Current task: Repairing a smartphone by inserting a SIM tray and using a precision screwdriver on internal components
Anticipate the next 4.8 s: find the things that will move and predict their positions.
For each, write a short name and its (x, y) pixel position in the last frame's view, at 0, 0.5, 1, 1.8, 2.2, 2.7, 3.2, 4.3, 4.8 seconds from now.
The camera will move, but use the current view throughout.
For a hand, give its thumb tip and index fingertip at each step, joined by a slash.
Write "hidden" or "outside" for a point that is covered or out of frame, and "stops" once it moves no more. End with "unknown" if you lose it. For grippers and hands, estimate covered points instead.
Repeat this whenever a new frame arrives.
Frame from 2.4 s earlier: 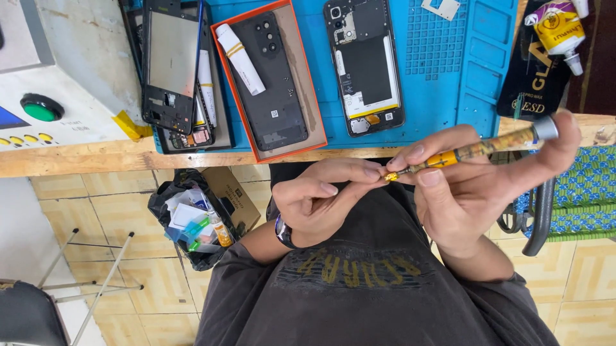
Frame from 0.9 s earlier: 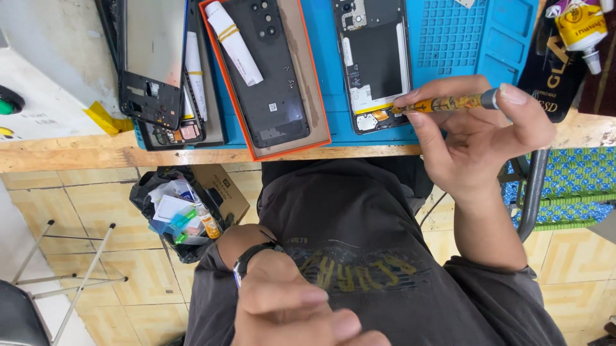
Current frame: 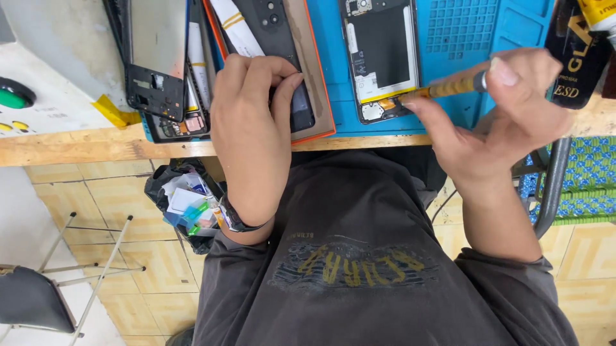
yellow precision screwdriver with silver cap: (452, 86) (441, 82) (424, 83) (510, 92) (526, 152) (475, 197) (538, 89) (487, 80) (465, 92)
left hand: (289, 73)/(286, 78) (279, 71)/(276, 72) (276, 90)/(274, 93) (352, 160)/(347, 141) (386, 186)/(393, 175) (392, 170)/(394, 169) (397, 144)/(397, 135) (342, 127)/(340, 129) (282, 103)/(275, 92)
right hand: (409, 94)/(498, 72) (399, 124)/(481, 84) (407, 118)/(456, 90) (450, 104)/(605, 79) (456, 164)/outside (423, 178)/(439, 155) (486, 84)/outside (445, 86)/(535, 72) (428, 84)/(504, 94)

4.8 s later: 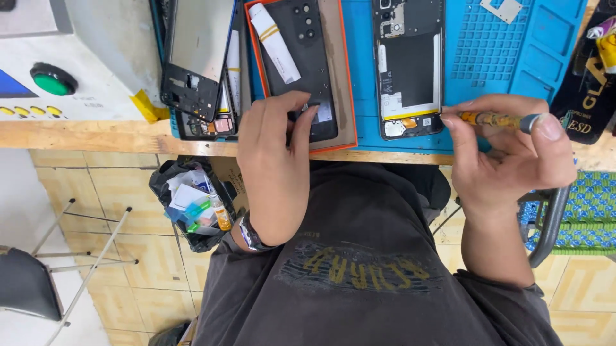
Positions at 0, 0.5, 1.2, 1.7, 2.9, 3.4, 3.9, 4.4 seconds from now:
yellow precision screwdriver with silver cap: (491, 119) (492, 125) (490, 111) (499, 133) (498, 134) (527, 158) (552, 188) (525, 136)
left hand: (310, 112)/(305, 101) (320, 93)/(313, 95) (348, 130)/(336, 139) (423, 282)/(464, 303) (409, 182)/(388, 178) (426, 199)/(382, 200) (432, 194)/(407, 194) (415, 197)/(405, 189)
right hand: (452, 107)/(533, 126) (447, 119)/(529, 136) (477, 108)/(536, 118) (469, 123)/(550, 144) (457, 127)/(542, 140) (476, 183)/outside (474, 161)/outside (481, 131)/(582, 141)

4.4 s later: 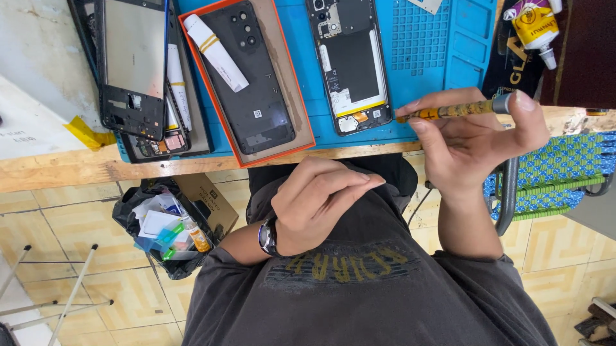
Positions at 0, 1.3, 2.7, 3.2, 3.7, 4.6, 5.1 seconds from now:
yellow precision screwdriver with silver cap: (456, 111) (437, 121) (432, 115) (418, 118) (478, 144) (471, 145) (477, 160)
left hand: (373, 183)/(362, 177) (275, 88)/(269, 92) (303, 141)/(290, 152) (349, 168)/(331, 175) (376, 195)/(345, 203) (380, 193)/(351, 199) (375, 184)/(351, 190)
right hand: (422, 112)/(499, 107) (423, 123)/(468, 119) (388, 131)/(469, 112) (394, 110)/(444, 113) (450, 158)/(560, 114) (442, 161)/(550, 118) (427, 151)/(562, 154)

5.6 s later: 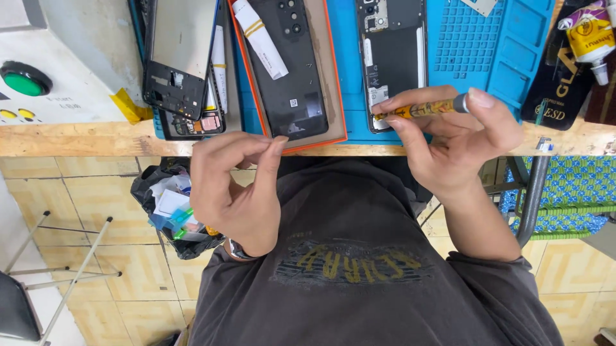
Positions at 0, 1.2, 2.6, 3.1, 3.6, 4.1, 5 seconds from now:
yellow precision screwdriver with silver cap: (425, 109) (407, 125) (420, 126) (479, 140) (477, 179) (458, 143) (398, 146)
left hand: (278, 133)/(262, 143) (316, 88)/(309, 89) (366, 172)/(342, 167) (382, 192)/(341, 191) (379, 174)/(355, 168) (383, 162)/(365, 132) (299, 122)/(293, 114)
right hand: (397, 113)/(468, 103) (394, 120)/(440, 131) (393, 120)/(459, 121) (450, 150)/(573, 108) (436, 169)/(561, 202) (428, 136)/(523, 151) (378, 152)/(422, 154)

